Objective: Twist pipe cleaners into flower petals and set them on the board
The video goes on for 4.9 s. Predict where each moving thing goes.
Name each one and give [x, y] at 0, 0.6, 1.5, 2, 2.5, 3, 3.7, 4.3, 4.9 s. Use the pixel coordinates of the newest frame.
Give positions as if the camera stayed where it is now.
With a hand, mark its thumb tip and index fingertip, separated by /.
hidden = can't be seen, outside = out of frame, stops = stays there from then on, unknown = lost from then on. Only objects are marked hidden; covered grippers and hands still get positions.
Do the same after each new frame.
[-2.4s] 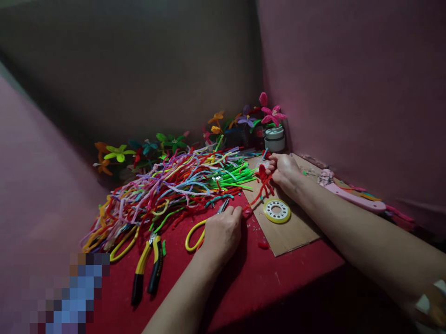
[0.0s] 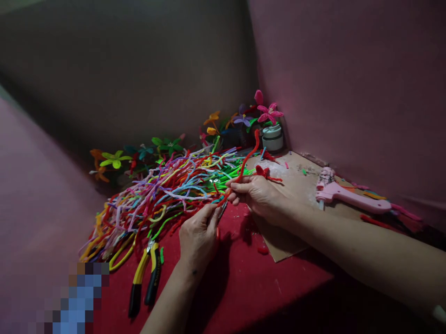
scissors with yellow and red handles: [219, 219] [219, 219] [194, 227] [210, 214] [212, 215] [212, 213] [204, 211] [202, 209] [194, 211]
long red pipe cleaner: [242, 170] [245, 168] [249, 166] [244, 173] [241, 174] [243, 176] [234, 187] [239, 179] [241, 178]
left hand: [220, 210]/[223, 210] [194, 202]/[197, 207] [203, 225]/[202, 212] [198, 224]/[205, 208] [202, 225]/[209, 210] [203, 223]/[207, 212] [224, 211]/[213, 197] [219, 214]/[208, 196] [213, 210]/[207, 199]
right hand: [229, 185]/[229, 185] [237, 171]/[235, 171] [236, 174]/[237, 171] [229, 186]/[230, 185] [228, 191]/[230, 184] [227, 189]/[231, 188] [221, 206]/[222, 204] [223, 197]/[226, 198] [225, 190]/[229, 189]

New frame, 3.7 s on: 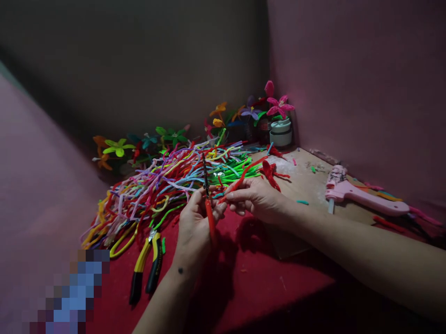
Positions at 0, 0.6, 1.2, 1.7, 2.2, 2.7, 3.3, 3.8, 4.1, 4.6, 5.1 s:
scissors with yellow and red handles: [208, 202] [206, 200] [198, 202] [198, 196] [218, 204] stops
long red pipe cleaner: [241, 179] [247, 171] [249, 170] [271, 162] [273, 162] [271, 163] [264, 170] [262, 171] [263, 171] stops
left hand: [230, 204]/[218, 189] [224, 206]/[213, 187] [218, 202]/[212, 191] [201, 204]/[194, 186] [210, 214]/[213, 198] [212, 214]/[214, 199] [211, 216]/[213, 199] [211, 215]/[213, 200] [212, 214]/[215, 201] [209, 213]/[209, 197] [207, 212]/[207, 199]
right hand: [227, 198]/[227, 196] [229, 189]/[232, 190] [232, 182]/[236, 181] [237, 176]/[242, 177] [236, 182]/[239, 184] [234, 185]/[239, 185] [236, 186]/[238, 185] [237, 188]/[242, 186] [235, 187]/[239, 186] [237, 185]/[242, 184] [238, 187]/[244, 184]

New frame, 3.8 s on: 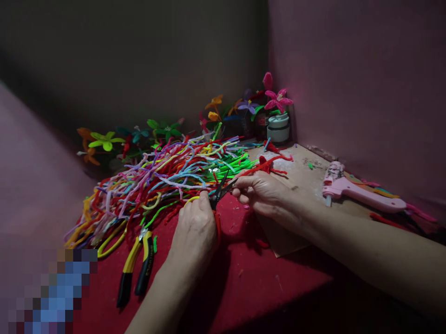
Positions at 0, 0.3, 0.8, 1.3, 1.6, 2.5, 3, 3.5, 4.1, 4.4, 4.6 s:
scissors with yellow and red handles: [214, 204] [212, 203] [212, 203] [212, 202] [213, 203] [210, 224] [206, 223] stops
long red pipe cleaner: [259, 167] [260, 167] [263, 165] [263, 165] [264, 165] [247, 168] [221, 178] [210, 192] [197, 189] [208, 182] [207, 183]
left hand: [205, 213]/[207, 197] [205, 213]/[209, 199] [202, 211]/[203, 195] [201, 210]/[201, 197] [202, 212]/[204, 204] [212, 195]/[217, 193] [178, 187]/[185, 188] [167, 183]/[177, 183] [210, 186]/[207, 183] [208, 187]/[203, 181] [209, 185]/[202, 181]
right hand: [232, 184]/[238, 183] [231, 184]/[235, 183] [232, 182]/[237, 181] [233, 184]/[239, 180] [232, 182]/[239, 180] [228, 179]/[232, 179] [245, 150]/[248, 157] [235, 163]/[244, 171] [228, 168]/[227, 164] [221, 175]/[226, 166] [218, 167]/[222, 165]

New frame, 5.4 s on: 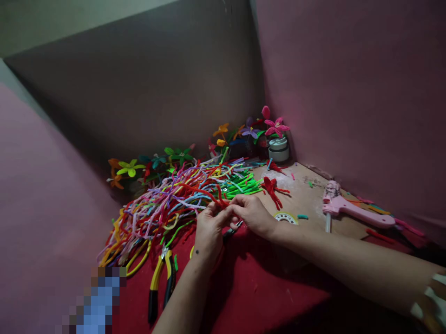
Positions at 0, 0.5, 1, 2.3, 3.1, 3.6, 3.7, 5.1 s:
long red pipe cleaner: [217, 202] [215, 206] [210, 207] [211, 209] [215, 210] [219, 211] [220, 211] [213, 227]
left hand: [233, 206]/[231, 204] [223, 204]/[222, 212] [221, 205]/[223, 209] [225, 210]/[223, 220] [229, 211]/[225, 216] [230, 214]/[229, 213] [231, 214]/[230, 213] [225, 216]/[227, 214]
right hand: [228, 208]/[231, 213] [225, 219]/[226, 228] [227, 218]/[222, 220] [224, 226]/[228, 233] [226, 222]/[230, 227] [228, 219]/[228, 224] [230, 222]/[228, 224] [234, 217]/[235, 221]

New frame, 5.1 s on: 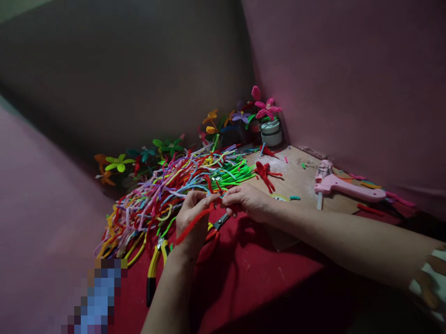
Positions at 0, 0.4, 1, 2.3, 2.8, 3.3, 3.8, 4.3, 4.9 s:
long red pipe cleaner: [202, 214] [209, 218] [212, 198] [220, 199] [219, 207] [220, 209] [219, 209] [218, 212] [218, 227]
left hand: [214, 202]/[216, 201] [219, 215]/[222, 218] [219, 204]/[216, 214] [222, 206]/[220, 212] [218, 209]/[217, 215] [214, 206]/[208, 204] [215, 207]/[214, 205] [217, 205]/[210, 203] [219, 207]/[220, 208]
right hand: [224, 203]/[225, 206] [224, 214]/[227, 218] [225, 207]/[227, 214] [226, 209]/[226, 216] [219, 208]/[216, 206] [221, 213]/[224, 222] [222, 218]/[224, 223] [219, 218]/[222, 226] [219, 212]/[223, 218]

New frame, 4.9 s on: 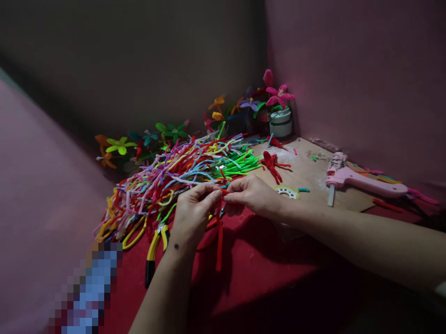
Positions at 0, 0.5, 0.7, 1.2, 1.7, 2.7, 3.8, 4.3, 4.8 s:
long red pipe cleaner: [221, 213] [234, 210] [234, 212] [221, 210] [228, 188] [242, 189] [224, 182] [227, 188] [231, 189]
left hand: [223, 192]/[223, 194] [224, 189]/[225, 190] [223, 189]/[225, 191] [227, 188]/[227, 190] [231, 191]/[231, 199] [249, 205]/[245, 219] [233, 205]/[229, 201] [237, 192]/[241, 200] [237, 193]/[240, 203]
right hand: [223, 198]/[227, 205] [222, 199]/[226, 202] [224, 198]/[229, 204] [224, 191]/[229, 196] [228, 178]/[229, 186] [237, 172]/[243, 173] [234, 172]/[243, 179] [227, 186]/[230, 193] [228, 182]/[233, 188]

